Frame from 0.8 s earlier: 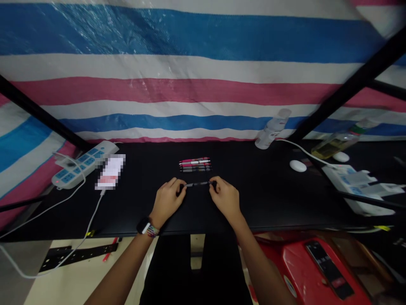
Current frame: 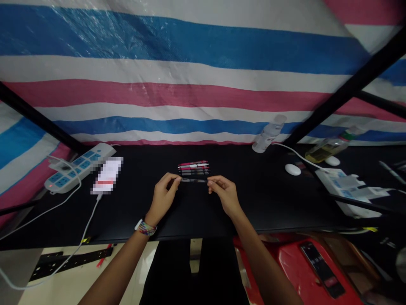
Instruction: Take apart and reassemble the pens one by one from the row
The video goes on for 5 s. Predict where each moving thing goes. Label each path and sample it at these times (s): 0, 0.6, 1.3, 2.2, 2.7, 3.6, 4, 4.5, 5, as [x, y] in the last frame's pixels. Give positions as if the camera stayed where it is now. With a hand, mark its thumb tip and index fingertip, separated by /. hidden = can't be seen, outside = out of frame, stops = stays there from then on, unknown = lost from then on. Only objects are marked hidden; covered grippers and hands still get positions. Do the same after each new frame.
grey and black pen: [194, 180] [197, 163] [195, 153] [195, 151] [195, 147] [196, 147] [196, 150] stops
left hand: [180, 178]/[181, 182] [187, 164]/[189, 165] [182, 144]/[182, 152] [186, 149]/[183, 151] [183, 148]/[180, 146] [180, 148]/[180, 146] [186, 151]/[185, 152] stops
right hand: [207, 181]/[207, 179] [209, 162]/[209, 161] [207, 150]/[208, 149] [206, 150]/[208, 149] [209, 147]/[211, 147] [213, 145]/[215, 145] [206, 149]/[206, 148] stops

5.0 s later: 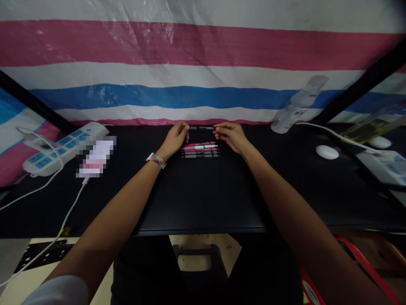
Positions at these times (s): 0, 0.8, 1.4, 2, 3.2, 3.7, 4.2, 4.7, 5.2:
left hand: [191, 127]/[188, 131] [193, 131]/[190, 119] [193, 132]/[192, 120] [196, 134]/[196, 131] [196, 131]/[196, 128] [196, 131]/[195, 127] [196, 131]/[195, 128] stops
right hand: [213, 128]/[215, 127] [214, 126]/[215, 126] [214, 126]/[216, 126] [215, 126]/[216, 128] [222, 121]/[213, 121] [220, 120]/[214, 121] [220, 119]/[216, 121] stops

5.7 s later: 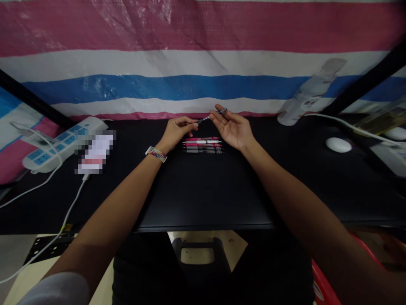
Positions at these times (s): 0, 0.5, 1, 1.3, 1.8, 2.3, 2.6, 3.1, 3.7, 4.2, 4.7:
grey and black pen: [208, 117] [209, 117] [210, 118] [210, 117] [210, 118] [208, 118] [209, 116] [209, 118] [204, 116] [206, 130] [205, 135]
left hand: [198, 125]/[197, 125] [199, 125]/[197, 124] [199, 126]/[197, 125] [200, 126]/[197, 125] [201, 125]/[198, 125] [199, 124]/[196, 125] [200, 124]/[197, 125] [198, 124]/[197, 125] [193, 115]/[191, 129] [194, 131]/[194, 129] [194, 133]/[194, 134]
right hand: [224, 110]/[216, 103] [226, 107]/[220, 106] [225, 110]/[219, 106] [226, 109]/[218, 105] [224, 106]/[219, 106] [223, 110]/[219, 107] [222, 112]/[219, 104] [224, 111]/[220, 107] [218, 112]/[219, 107] [214, 127]/[213, 130] [215, 133]/[212, 136]

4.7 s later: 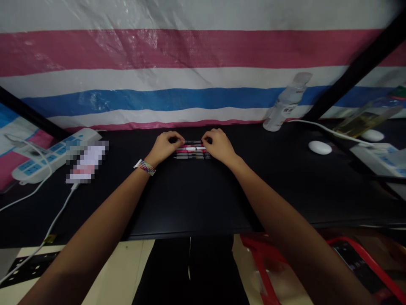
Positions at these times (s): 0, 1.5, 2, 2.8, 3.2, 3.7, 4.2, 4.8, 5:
grey and black pen: [193, 142] [194, 146] [192, 165] [189, 168] stops
grey and black pen: [193, 158] [194, 160] [192, 186] [189, 189] [189, 198] [200, 158] [192, 139] stops
grey pen with red accents: [193, 154] [194, 157] [193, 182] stops
pink pen: [193, 152] [194, 154] [192, 177] [190, 180] stops
pink and white pen: [193, 148] [194, 152] [192, 173] [191, 176] stops
pink pen: [193, 146] [194, 148] [192, 170] [189, 172] stops
left hand: [184, 142]/[185, 143] [183, 135]/[187, 137] [182, 157]/[186, 157] [180, 159]/[184, 160] [179, 158]/[182, 160] [191, 153]/[189, 161] [187, 142]/[187, 141] [183, 142]/[184, 143] [183, 142]/[183, 145]
right hand: [205, 140]/[202, 143] [204, 137]/[196, 137] [204, 158]/[196, 159] [196, 172]/[189, 177] [199, 197]/[190, 198] [203, 157]/[202, 160] [204, 134]/[204, 137] [200, 139]/[201, 139] [199, 139]/[200, 138]

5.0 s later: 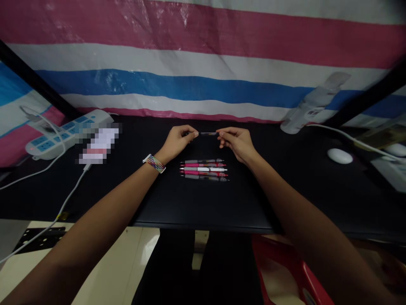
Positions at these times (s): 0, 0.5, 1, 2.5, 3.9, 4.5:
grey and black pen: [206, 134] [208, 131] [209, 134] [207, 128] [210, 124] [210, 129]
left hand: [198, 134]/[198, 136] [202, 134]/[202, 133] [203, 135]/[204, 137] [196, 122]/[192, 134] [188, 120]/[188, 126] [198, 131]/[197, 131]
right hand: [216, 132]/[217, 132] [220, 128]/[219, 128] [219, 129]/[219, 128] [222, 125]/[223, 125] [240, 123]/[237, 121] [224, 125]/[225, 126]

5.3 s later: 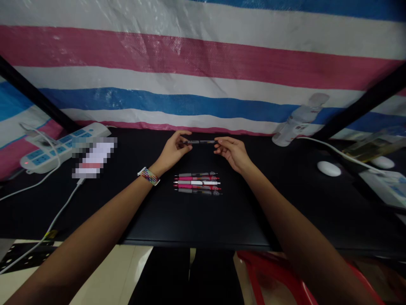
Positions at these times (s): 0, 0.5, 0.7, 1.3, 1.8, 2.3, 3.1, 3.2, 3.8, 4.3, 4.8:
left hand: [193, 146]/[191, 136] [191, 138]/[192, 145] [192, 141]/[193, 145] [192, 142]/[195, 138] [194, 143]/[195, 139] [194, 145]/[196, 139] [195, 145]/[195, 141] [195, 144]/[195, 141] [193, 141]/[192, 139] [193, 141]/[192, 140] [196, 150]/[196, 148]
right hand: [215, 139]/[215, 139] [214, 139]/[214, 139] [215, 139]/[215, 139] [223, 137]/[218, 132] [223, 137]/[221, 132] [223, 136]/[223, 132] [223, 137]/[223, 130] [224, 135]/[223, 131] [221, 136]/[221, 131] [220, 139]/[221, 133] [209, 145]/[208, 145]

